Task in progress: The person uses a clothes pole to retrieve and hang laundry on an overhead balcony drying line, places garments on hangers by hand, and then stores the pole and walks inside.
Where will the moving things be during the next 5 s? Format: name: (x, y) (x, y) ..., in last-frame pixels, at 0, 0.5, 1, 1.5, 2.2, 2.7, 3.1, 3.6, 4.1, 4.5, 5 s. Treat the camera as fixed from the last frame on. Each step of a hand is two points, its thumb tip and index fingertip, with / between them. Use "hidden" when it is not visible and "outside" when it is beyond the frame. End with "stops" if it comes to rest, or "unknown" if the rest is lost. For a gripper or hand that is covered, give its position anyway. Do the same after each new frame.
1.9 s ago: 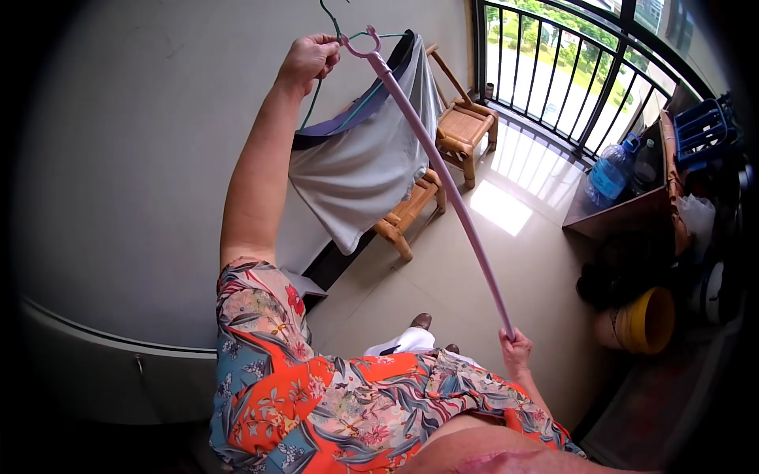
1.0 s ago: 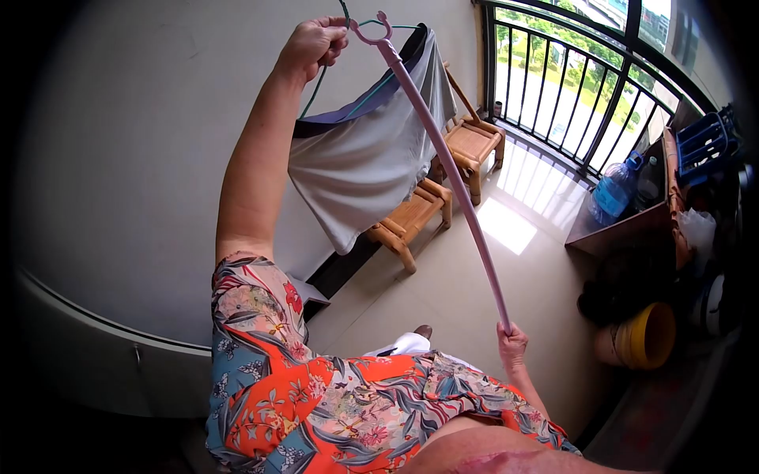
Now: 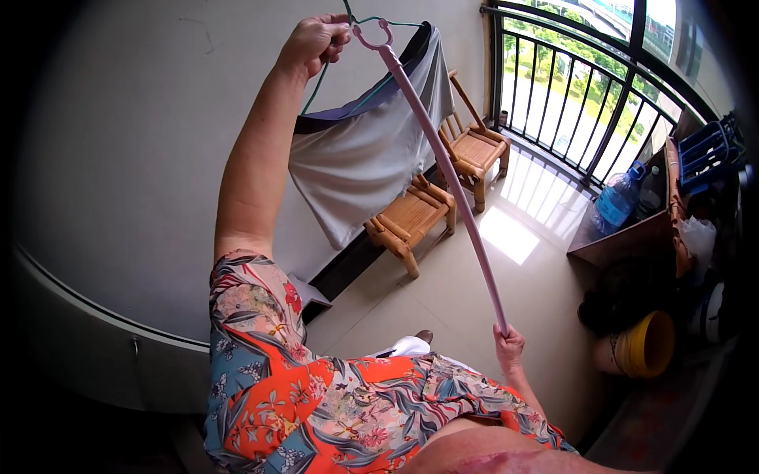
pink clothes pole: (453, 178) (456, 174) (452, 179) (459, 175) (451, 176) (448, 174) (448, 164) (440, 148) (457, 146) (446, 147) (377, 100)
gray garment on green hanger: (362, 142) (368, 139) (373, 137) (370, 136) (373, 131) (383, 125) (384, 125) (379, 98) (349, 56) (328, 11) outside
left hand: (345, 25)/(351, 21) (350, 21)/(356, 19) (351, 16)/(357, 12) (355, 14)/(362, 12) outside/(364, 6) outside/(367, 1) outside outside (497, 217)/(493, 204) (455, 138)/(454, 137) (325, 58)/(337, 46)
right hand: (497, 325)/(503, 337) (496, 323)/(502, 336) (497, 325)/(504, 337) (498, 322)/(505, 336) (495, 321)/(502, 333) (494, 320)/(500, 331) (490, 316)/(495, 328) (485, 306)/(491, 319) (479, 287)/(484, 296) (459, 339)/(463, 341) (402, 294)/(406, 306)

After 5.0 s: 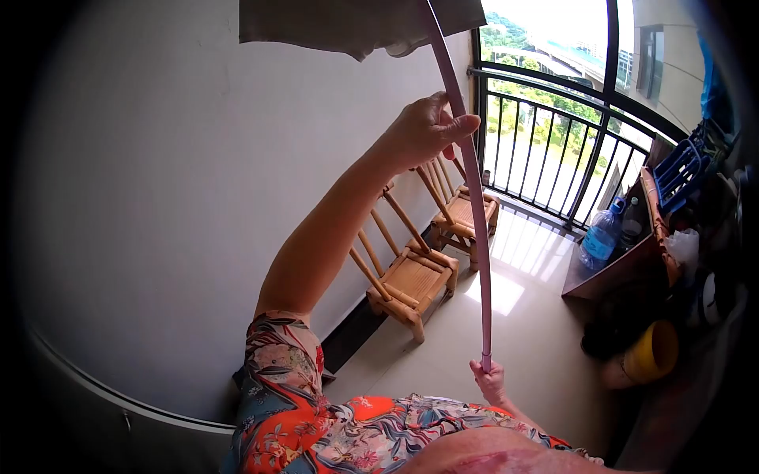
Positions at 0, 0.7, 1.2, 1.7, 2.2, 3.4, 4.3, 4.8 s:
pink clothes pole: (472, 172) (450, 59) outside outside outside outside hidden hidden
gray garment on green hanger: (356, 24) outside hidden hidden hidden hidden hidden hidden
right hand: (473, 362)/(478, 373) (472, 234)/(477, 247) (430, 105)/(431, 119) (356, 20)/(363, 41) outside outside unknown

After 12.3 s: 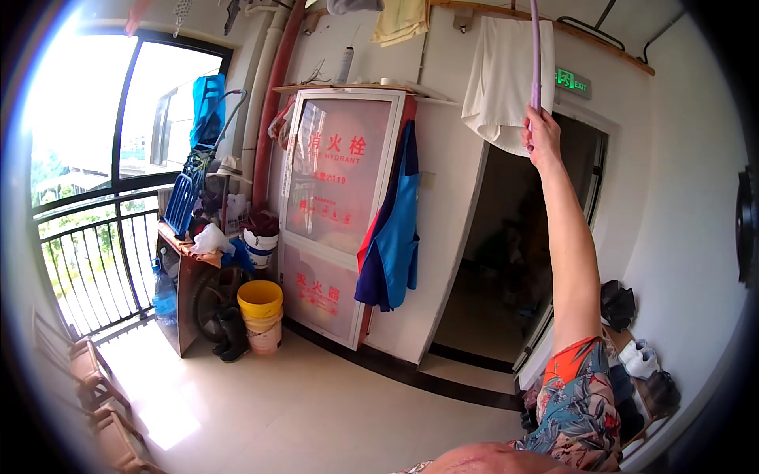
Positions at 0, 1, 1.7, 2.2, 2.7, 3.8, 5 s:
pink clothes pole: hidden hidden hidden (520, 264) (428, 341) (377, 363) (397, 343)
black garment on pale green hanger: hidden hidden hidden (507, 228) (400, 338) (352, 336) (348, 316)

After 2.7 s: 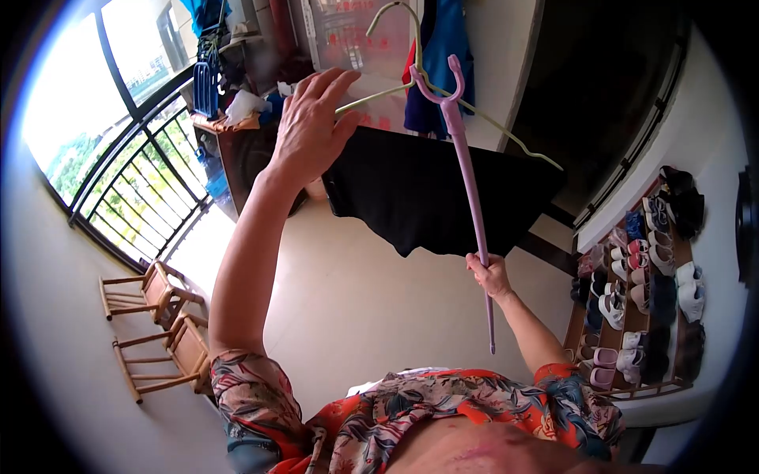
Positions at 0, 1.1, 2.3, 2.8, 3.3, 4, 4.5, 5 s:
pink clothes pole: (472, 196) (412, 217) (427, 202) (335, 189) (162, 200) (143, 143) (160, 140) (147, 105)
black garment on pale green hanger: (439, 190) (370, 195) (365, 169) (304, 153) (137, 121) (110, 74) (105, 65) hidden
left hand: (352, 110)/(355, 78) (300, 130)/(301, 120) (334, 195)/(339, 186) (317, 265)/(328, 256) (202, 270)/(218, 268) (132, 142)/(147, 135) (117, 121)/(113, 113) unknown
right hand: (471, 253)/(475, 269) (417, 275)/(427, 286) (409, 245)/(419, 261) (347, 249)/(355, 260) (203, 285)/(193, 250) (254, 274)/(263, 277) (226, 225)/(234, 223) (187, 174)/(195, 174)

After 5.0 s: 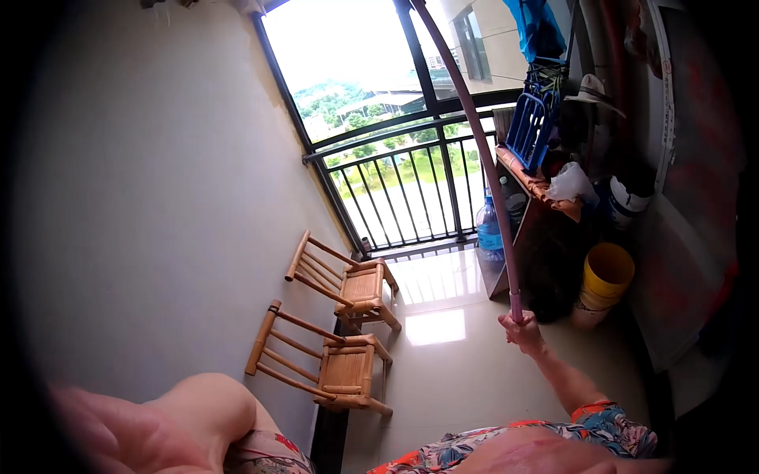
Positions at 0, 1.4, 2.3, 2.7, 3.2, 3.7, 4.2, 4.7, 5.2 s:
pink clothes pole: (487, 160) (351, 108) (364, 48) (348, 39) (355, 36) (357, 39) (365, 50) (379, 62) (397, 104)
right hand: (501, 314)/(513, 325) (375, 190)/(384, 199) (368, 67)/(376, 72) (349, 48)/(353, 54) (357, 43)/(361, 50) (358, 46)/(362, 52) (367, 58)/(370, 63) (382, 71)/(387, 76) (397, 145)/(404, 151)

